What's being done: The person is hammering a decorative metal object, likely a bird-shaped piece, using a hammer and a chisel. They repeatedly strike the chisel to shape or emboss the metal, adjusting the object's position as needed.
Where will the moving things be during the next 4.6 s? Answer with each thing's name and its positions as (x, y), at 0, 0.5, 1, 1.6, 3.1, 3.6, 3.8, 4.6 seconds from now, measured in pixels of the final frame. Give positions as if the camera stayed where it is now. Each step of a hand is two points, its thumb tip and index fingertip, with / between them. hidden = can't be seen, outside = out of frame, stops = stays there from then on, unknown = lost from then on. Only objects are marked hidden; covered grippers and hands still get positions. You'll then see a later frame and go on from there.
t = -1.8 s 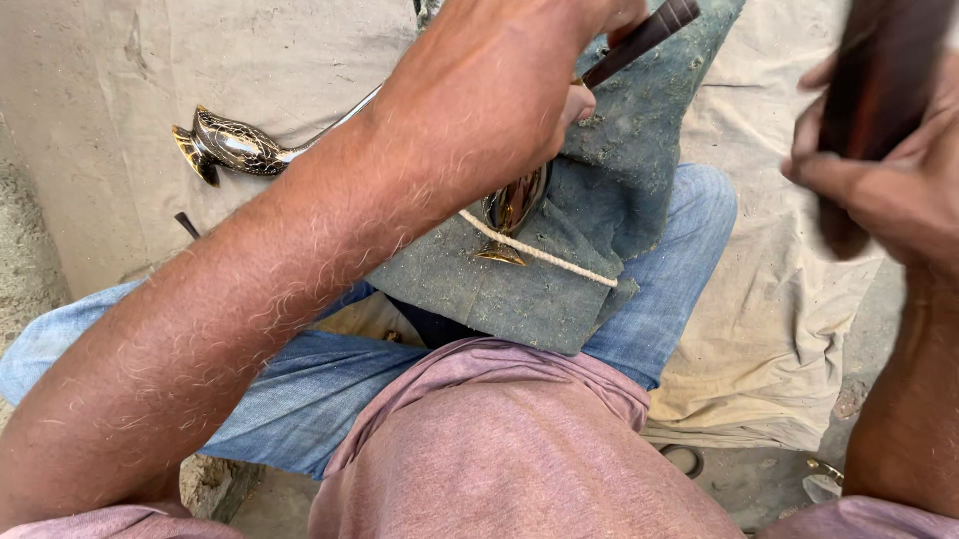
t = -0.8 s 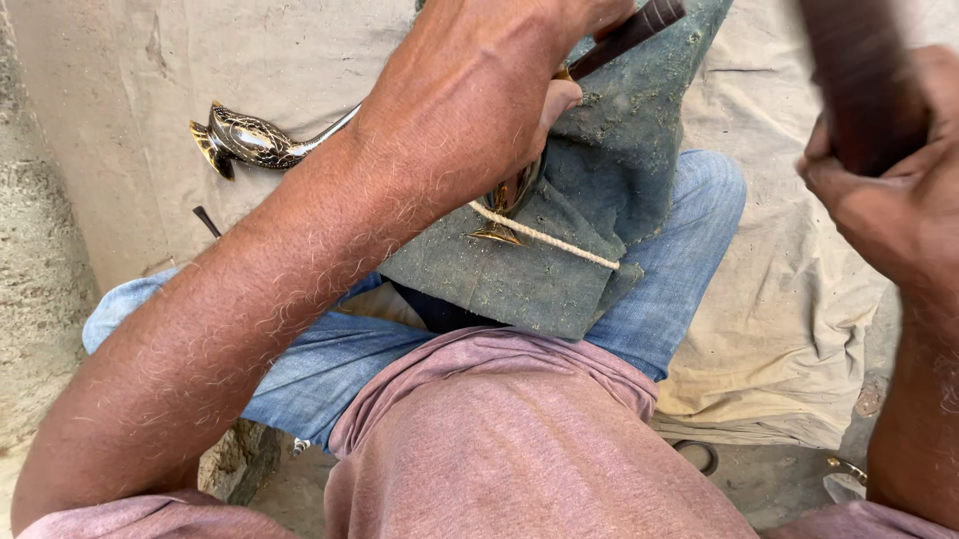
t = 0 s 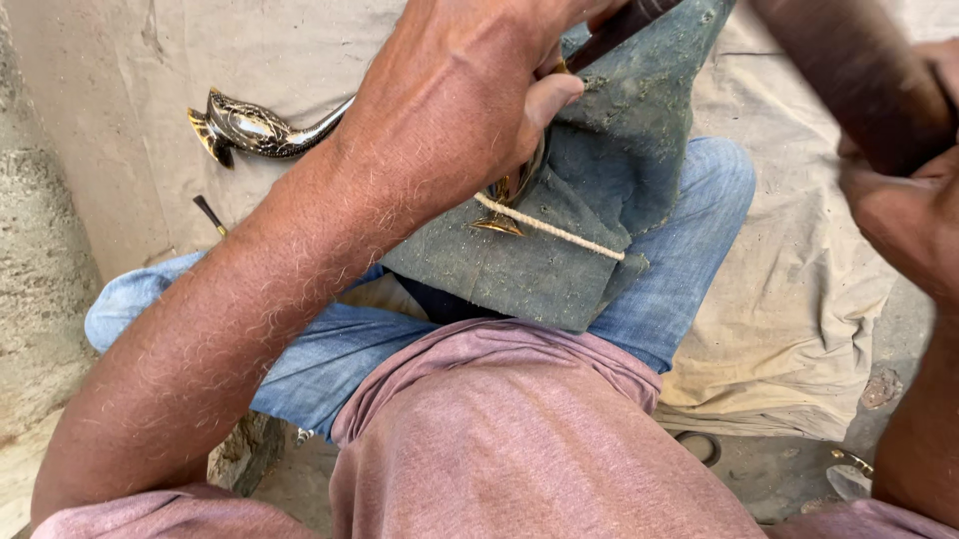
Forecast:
dark steel chisel: (611, 33) (617, 45) (619, 51) (610, 62) (611, 93) (534, 7) (547, 5) (554, 35)
wooden mallet stick: (854, 75) (910, 121) (827, 87) (906, 109) (783, 101) (944, 203) outside (907, 45)
left hand: (573, 94)/outside (574, 103)/(625, 3) (572, 110)/(622, 12) (566, 118)/(607, 25) (574, 133)/(593, 66) (547, 60)/outside (555, 50)/outside (558, 73)/(541, 10)
right hand: (831, 139)/(864, 77) (823, 144)/(848, 116) (830, 171)/(846, 140) (860, 161)/(868, 122) (813, 177)/(828, 149) (843, 156)/(872, 132) (868, 138)/(902, 107) (900, 121)/(935, 93)

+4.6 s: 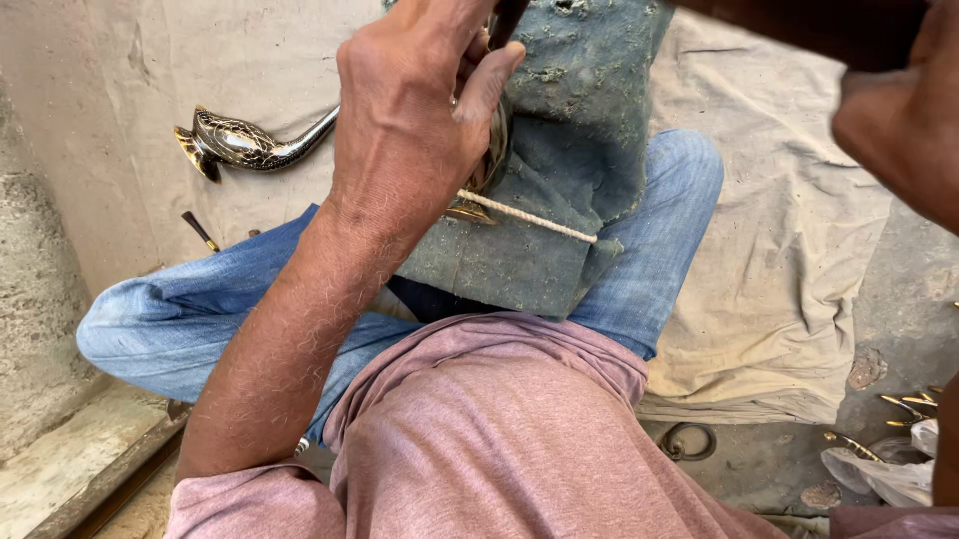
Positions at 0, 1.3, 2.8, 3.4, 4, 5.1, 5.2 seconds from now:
dark steel chisel: (506, 22) (499, 34) (473, 112) (449, 219) (423, 180) (639, 211) (637, 203)
wooden mallet stick: (817, 22) (847, 23) (769, 78) (655, 272) (683, 239) (783, 291) (717, 280)
engraved brass bird figurine: (493, 147) (493, 147) (493, 147) (493, 147) (465, 166) (439, 140) (439, 140)
left hand: (514, 58)/(492, 0) (509, 72)/(491, 8) (486, 124)/(471, 85) (421, 217)/(428, 196) (440, 232)/(432, 192) (619, 185)/(636, 181) (619, 182)/(632, 179)
right hand: (819, 89)/(844, 62) (842, 69)/(859, 55) (730, 131)/(761, 84) (626, 347)/(667, 298) (592, 325)/(633, 274) (663, 339)/(688, 328) (661, 340)/(688, 329)

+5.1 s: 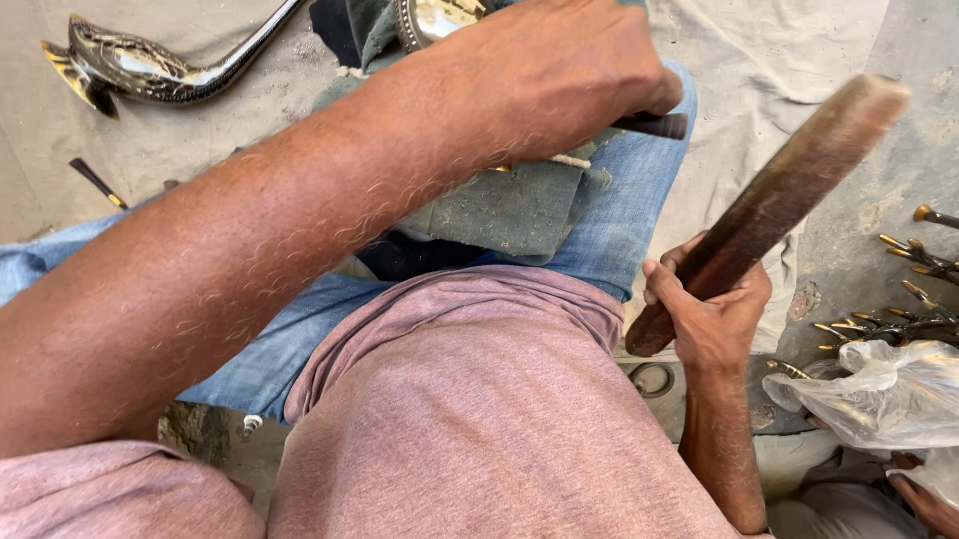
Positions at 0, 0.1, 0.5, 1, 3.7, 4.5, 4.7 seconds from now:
dark steel chisel: (641, 123) (640, 114) (633, 117) (615, 8) (613, 41) (606, 49) (611, 63)
wooden mallet stick: (767, 210) (702, 205) (705, 208) (755, 161) (837, 143) (847, 113) (735, 91)
left hand: (623, 93)/(638, 90) (623, 89)/(635, 87) (615, 93)/(623, 93) (592, 59)/(589, 9) (582, 89)/outside (578, 98)/(614, 9) unknown
right hand: (649, 268)/(673, 255) (645, 270)/(672, 256) (638, 269)/(666, 257) (670, 221)/(697, 202) (767, 79)/(790, 87) (763, 145)/(796, 125) (760, 152)/(790, 121)

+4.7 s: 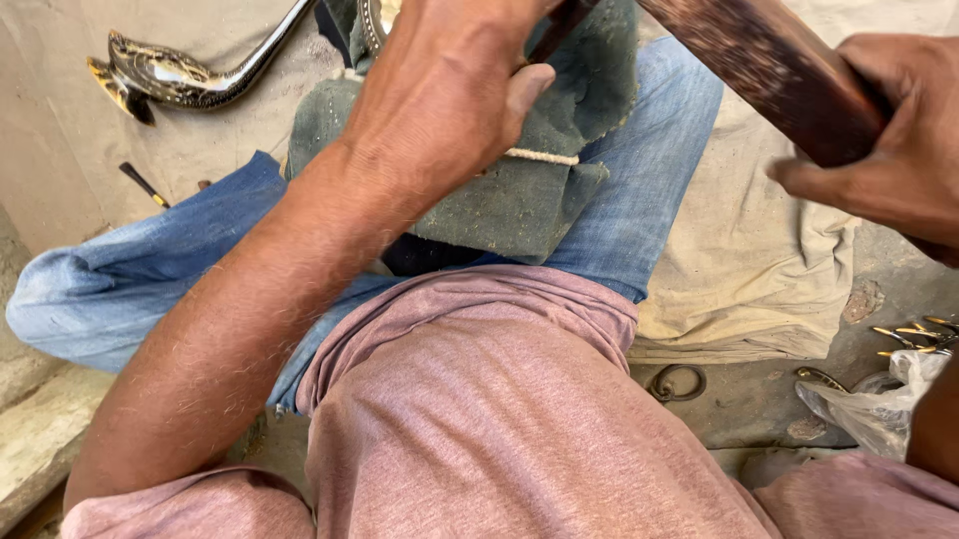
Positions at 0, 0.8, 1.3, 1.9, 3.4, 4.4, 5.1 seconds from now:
dark steel chisel: (580, 48) (606, 101) (597, 98) (601, 118) (582, 154) (584, 179) (590, 183)
wooden mallet stick: (764, 67) (826, 218) (814, 203) (692, 199) (692, 221) (730, 243) (827, 284)
right hand: (793, 137)/(833, 99) (682, 255)/(713, 241) (672, 266)/(710, 240) (634, 274)/(663, 259) (628, 278)/(646, 276) (628, 273)/(646, 271) (654, 275)/(672, 276)

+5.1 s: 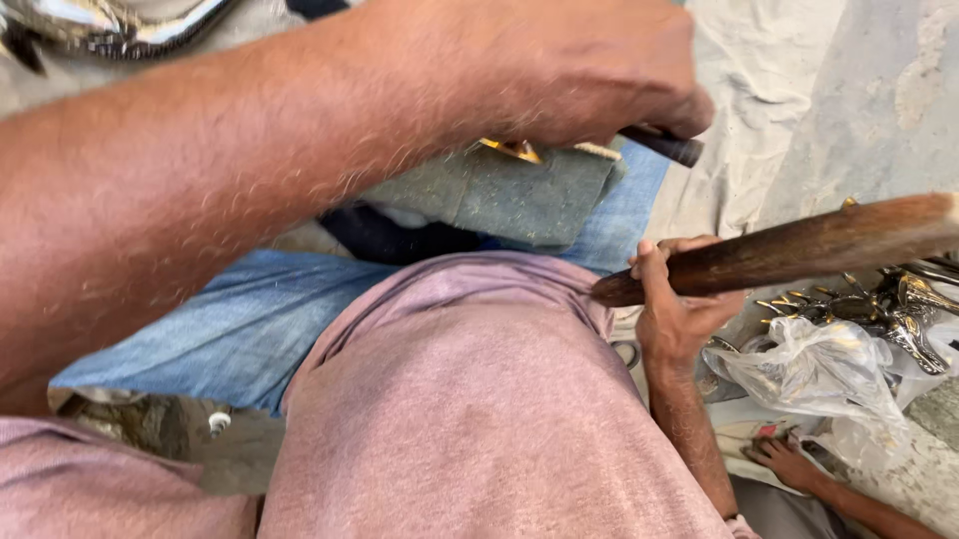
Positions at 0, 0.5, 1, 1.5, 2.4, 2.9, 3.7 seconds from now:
dark steel chisel: (656, 141) (659, 148) (679, 147) (618, 75) outside outside outside
wooden mallet stick: (794, 249) (717, 222) (841, 289) (726, 171) hidden hidden outside
left hand: (657, 110)/(655, 110) (676, 118)/(661, 122) (679, 115)/(662, 118) unknown
right hand: (643, 246)/(658, 247) (651, 248)/(668, 248) (671, 239)/(699, 246) (658, 203)/(684, 186) outside outside outside

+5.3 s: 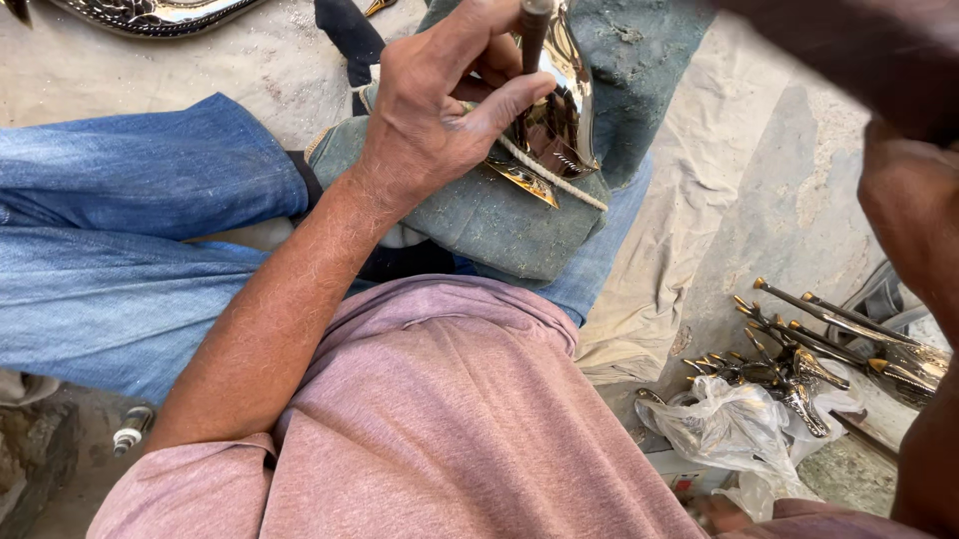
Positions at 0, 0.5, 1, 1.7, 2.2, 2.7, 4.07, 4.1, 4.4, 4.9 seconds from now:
dark steel chisel: (532, 42) (541, 54) (550, 72) (553, 63) (563, 87) (578, 105) (599, 132) (600, 130) (597, 126) (632, 144)
wooden mallet stick: (854, 52) (898, 60) (780, 55) (854, 73) (846, 89) (753, 93) (814, 122) (906, 140) (905, 191) (873, 192)
left hand: (548, 88)/(534, 22) (551, 96)/(542, 30) (557, 105)/(547, 45) (564, 111)/(557, 52) (575, 121)/(568, 60) (581, 130)/(581, 80) (599, 150)/(601, 111) (598, 151)/(600, 112) (597, 146)/(598, 106) (612, 171)/(633, 130)
right hand: outside outside/(958, 124) outside/(958, 121) outside/(945, 137) (894, 158)/(899, 119) (883, 193)/(891, 137) (847, 188)/(880, 164) (847, 189)/(882, 165) (842, 199)/(865, 169) (768, 227)/(810, 212)

